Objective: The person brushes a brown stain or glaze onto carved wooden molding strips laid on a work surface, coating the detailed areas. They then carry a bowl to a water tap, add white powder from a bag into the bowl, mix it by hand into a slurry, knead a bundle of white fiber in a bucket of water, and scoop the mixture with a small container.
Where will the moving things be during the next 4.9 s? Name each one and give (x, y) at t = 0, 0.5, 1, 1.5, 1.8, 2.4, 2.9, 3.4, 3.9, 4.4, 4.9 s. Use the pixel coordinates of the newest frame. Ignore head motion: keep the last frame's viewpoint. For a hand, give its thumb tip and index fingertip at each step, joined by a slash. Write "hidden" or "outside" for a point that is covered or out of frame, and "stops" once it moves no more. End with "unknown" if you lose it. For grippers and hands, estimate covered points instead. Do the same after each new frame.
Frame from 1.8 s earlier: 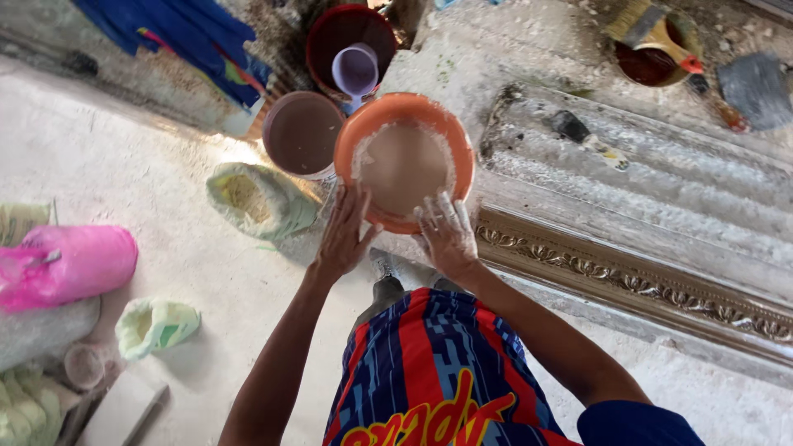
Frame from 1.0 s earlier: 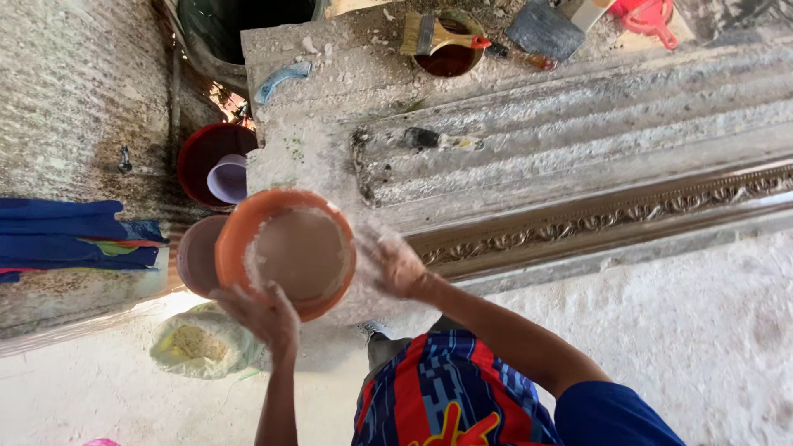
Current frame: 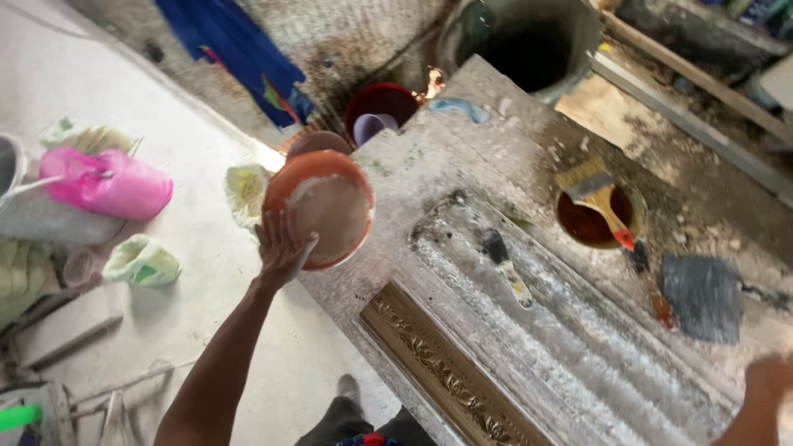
orange plastic mixing bowl: (318, 209) (329, 202) (342, 206) (324, 204) (324, 204) (324, 204) (324, 204) (324, 204) (332, 215) (328, 210) (329, 208)
small white plastic container: (728, 312) (654, 257) (459, 166) (268, 221) (220, 233) (222, 254) (229, 266) (232, 262) (286, 177) (319, 179) (320, 180)
left hand: (318, 236)/(287, 207) (334, 230)/(300, 200) (354, 246)/(336, 202) (236, 225)/(264, 218) (207, 235)/(212, 229) (197, 252)/(227, 271) (204, 261)/(224, 269) (225, 254)/(237, 274) (292, 188)/(267, 167) (328, 194)/(300, 165) (327, 193)/(303, 167)
right hand: (734, 342)/outside (671, 276)/(688, 276) (473, 181)/(460, 169) (270, 252)/(289, 245) (229, 268)/(247, 243) (201, 255)/(237, 243) (208, 270)/(241, 244) (223, 285)/(255, 249) (362, 231)/(375, 220) (367, 223)/(384, 210) (357, 228)/(379, 211)

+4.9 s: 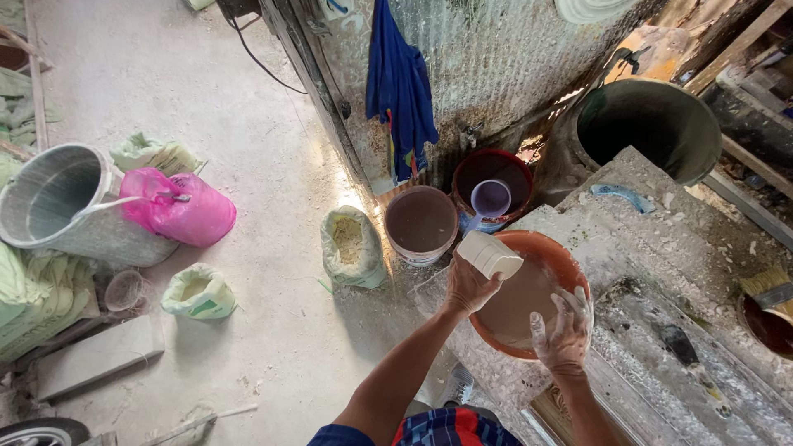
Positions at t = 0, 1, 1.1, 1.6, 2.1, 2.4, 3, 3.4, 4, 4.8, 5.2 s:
small white plastic container: (489, 256) (470, 260) (470, 261) (458, 262) (460, 264) (470, 270) stops
left hand: (505, 273)/(471, 241) (485, 276)/(447, 247) (485, 278)/(447, 246) (456, 271)/(450, 253) (450, 267)/(464, 260) (465, 278)/(466, 262) (475, 288)/(453, 262) (476, 289)/(451, 262) (477, 287)/(452, 261) (470, 284)/(448, 260) (474, 287)/(454, 263)
right hand: (533, 312)/(553, 296) (531, 314)/(546, 301) (533, 314)/(549, 299) (535, 301)/(539, 293) (475, 292)/(475, 292) (513, 291)/(517, 278) (528, 330)/(534, 333) (494, 354)/(493, 358) (556, 368)/(556, 366) (471, 336)/(472, 329) (543, 309)/(538, 299)

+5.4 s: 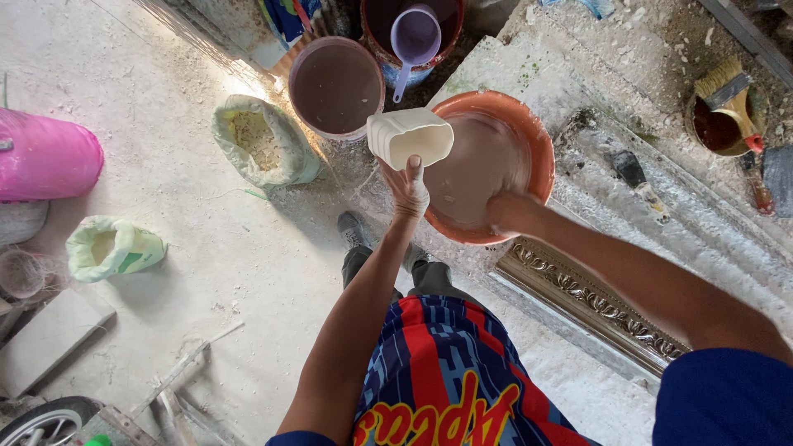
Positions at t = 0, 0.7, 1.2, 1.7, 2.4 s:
right hand: (494, 217)/(494, 213) (425, 193)/(453, 148) (422, 210)/(449, 170) (438, 212)/(453, 176) (434, 184)/(453, 150)

